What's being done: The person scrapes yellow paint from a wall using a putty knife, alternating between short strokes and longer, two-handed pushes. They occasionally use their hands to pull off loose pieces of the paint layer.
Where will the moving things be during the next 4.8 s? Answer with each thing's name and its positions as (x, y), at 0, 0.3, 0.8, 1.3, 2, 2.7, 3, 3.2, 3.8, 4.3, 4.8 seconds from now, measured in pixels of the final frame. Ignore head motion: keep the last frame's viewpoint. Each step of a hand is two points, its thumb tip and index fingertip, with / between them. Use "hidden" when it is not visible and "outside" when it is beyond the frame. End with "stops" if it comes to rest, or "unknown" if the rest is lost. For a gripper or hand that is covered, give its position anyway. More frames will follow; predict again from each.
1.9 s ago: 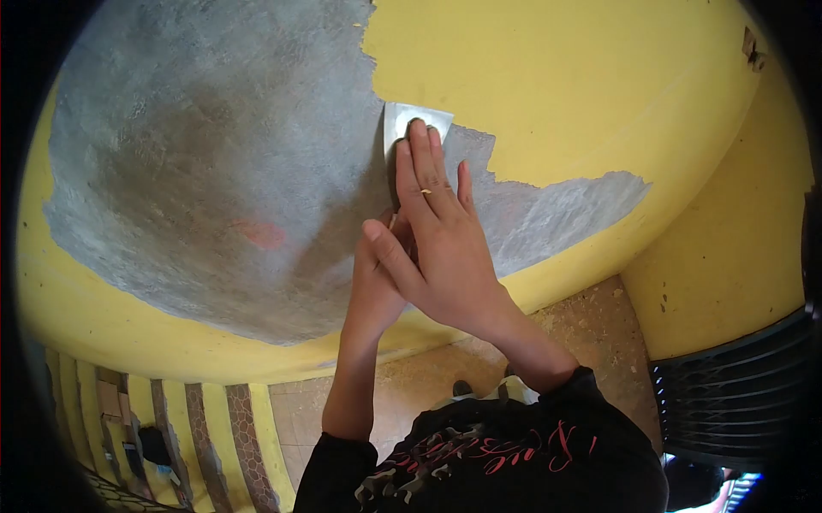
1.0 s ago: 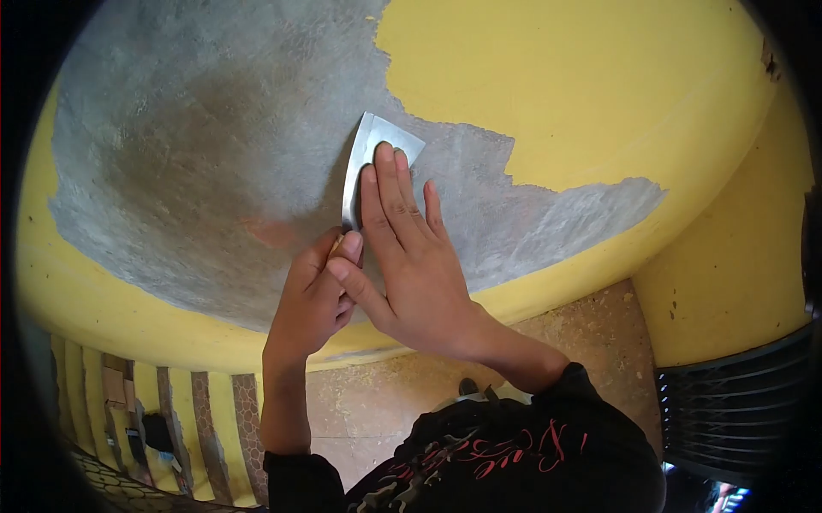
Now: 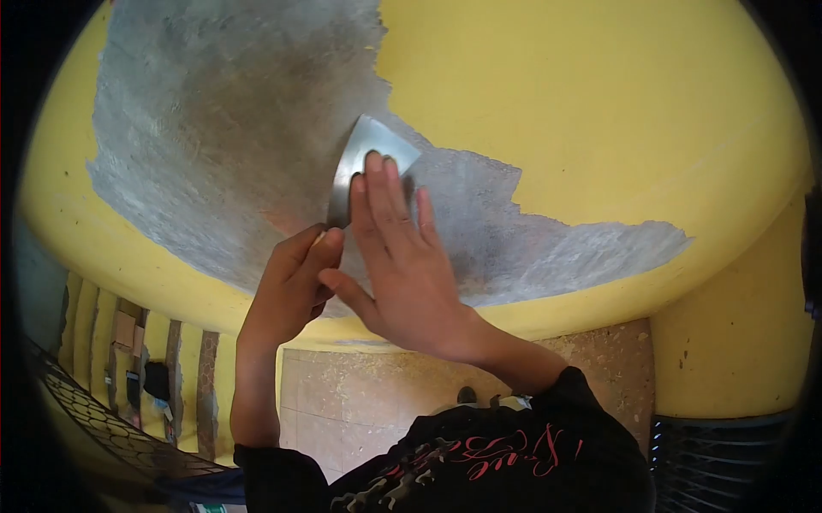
metal putty knife with wooden handle: (352, 192) (346, 193) (324, 186) (324, 147) (321, 136) (269, 158) (269, 158) (271, 156) (284, 161) (262, 149) (262, 150)
left hand: (341, 222)/(338, 265) (341, 220)/(338, 260) (308, 218)/(308, 259) (299, 195)/(285, 238) (259, 210)/(268, 211) (231, 219)/(232, 210) (224, 223)/(223, 219) (171, 196)/(190, 199) (144, 197)/(142, 159) (114, 218)/(117, 161) (162, 216)/(178, 214)
right hand: (336, 271)/(371, 178) (335, 279)/(366, 182) (311, 284)/(346, 179) (302, 245)/(326, 151) (200, 179)/(244, 174) (196, 183)/(231, 169) (205, 185)/(254, 179) (205, 193)/(254, 179) (210, 218)/(218, 196) (199, 225)/(213, 213) (218, 237)/(234, 225)

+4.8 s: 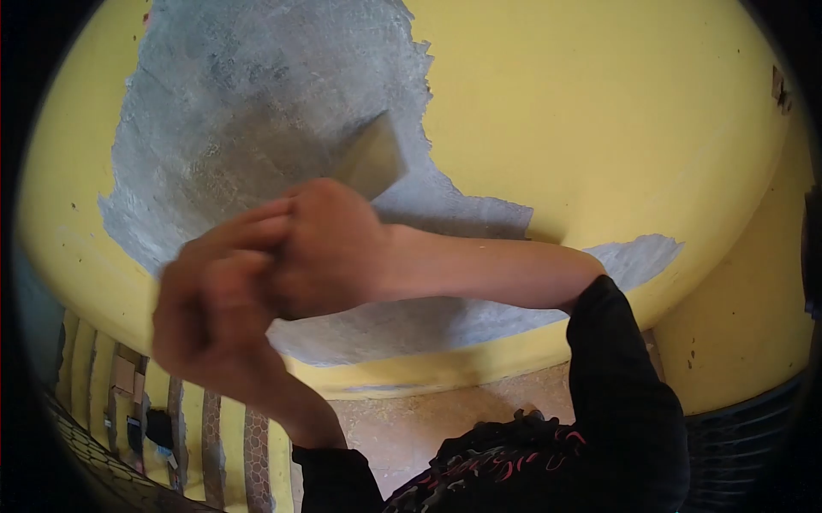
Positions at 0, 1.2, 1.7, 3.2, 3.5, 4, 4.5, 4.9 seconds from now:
metal putty knife with wooden handle: (331, 199) (341, 216) (356, 209) (372, 214) (373, 213) (374, 209) (444, 202) (374, 218)
left hand: (256, 254)/(267, 253) (196, 288)/(231, 288) (225, 295)/(259, 286) (242, 287)/(266, 290) (241, 264)/(258, 272) (240, 250)/(259, 259) (338, 233)/(340, 236) (224, 311)/(242, 301)
right hand: (271, 282)/(287, 270) (255, 294)/(258, 279) (282, 284)/(305, 274) (307, 285)/(307, 267) (303, 274)/(306, 263) (309, 260)/(313, 253) (356, 245)/(358, 231) (314, 292)/(317, 277)

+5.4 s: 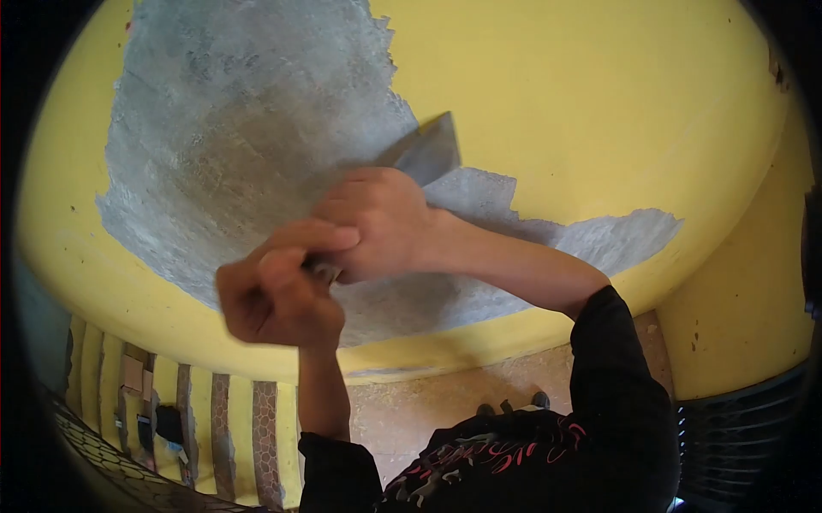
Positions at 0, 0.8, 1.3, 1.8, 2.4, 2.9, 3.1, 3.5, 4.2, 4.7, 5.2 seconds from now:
metal putty knife with wooden handle: (398, 177) (365, 189) (398, 185) (342, 166) (305, 153) (304, 147) (314, 144) (341, 139) (329, 120) (305, 133) (329, 136)
left hand: (275, 238)/(281, 241) (231, 273)/(244, 275) (255, 268)/(274, 273) (170, 248)/(196, 256) (129, 256)/(157, 249) (87, 262)/(129, 262) (117, 250)/(151, 258) (152, 253)/(187, 256) (105, 166)/(140, 197) (112, 209)/(150, 222) (180, 230)/(199, 245)
right hand: (331, 255)/(331, 236) (309, 286)/(319, 266) (332, 272)/(343, 257) (265, 263)/(289, 248) (248, 253)/(261, 241) (217, 257)/(225, 240) (238, 252)/(247, 235) (275, 235)/(285, 218) (244, 219)/(254, 203) (252, 236)/(259, 218) (279, 230)/(287, 223)

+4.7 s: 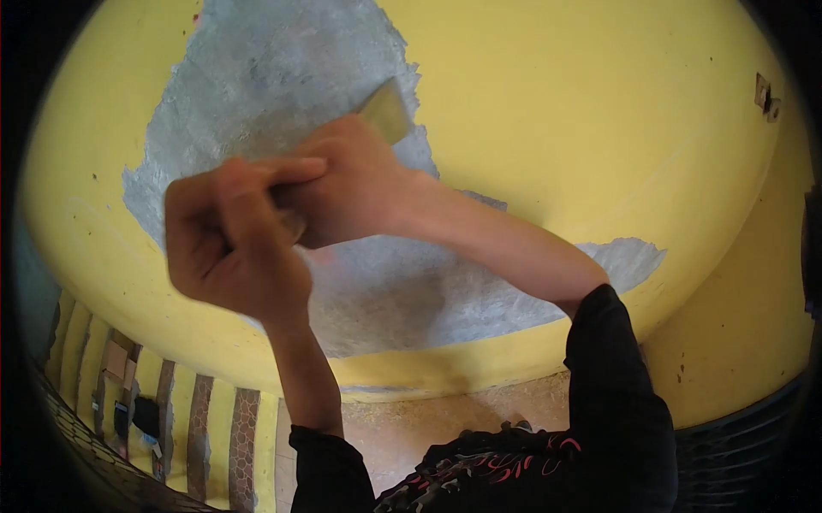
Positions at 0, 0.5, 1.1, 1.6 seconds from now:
metal putty knife with wooden handle: (357, 144) (365, 150) (425, 233) (453, 305)
left hand: (221, 156)/(243, 177) (245, 197)/(257, 212) (377, 275)/(371, 260) (440, 337)/(444, 335)
right hand: (291, 220)/(300, 207) (308, 223)/(317, 217) (372, 275)/(367, 259) (461, 351)/(470, 315)

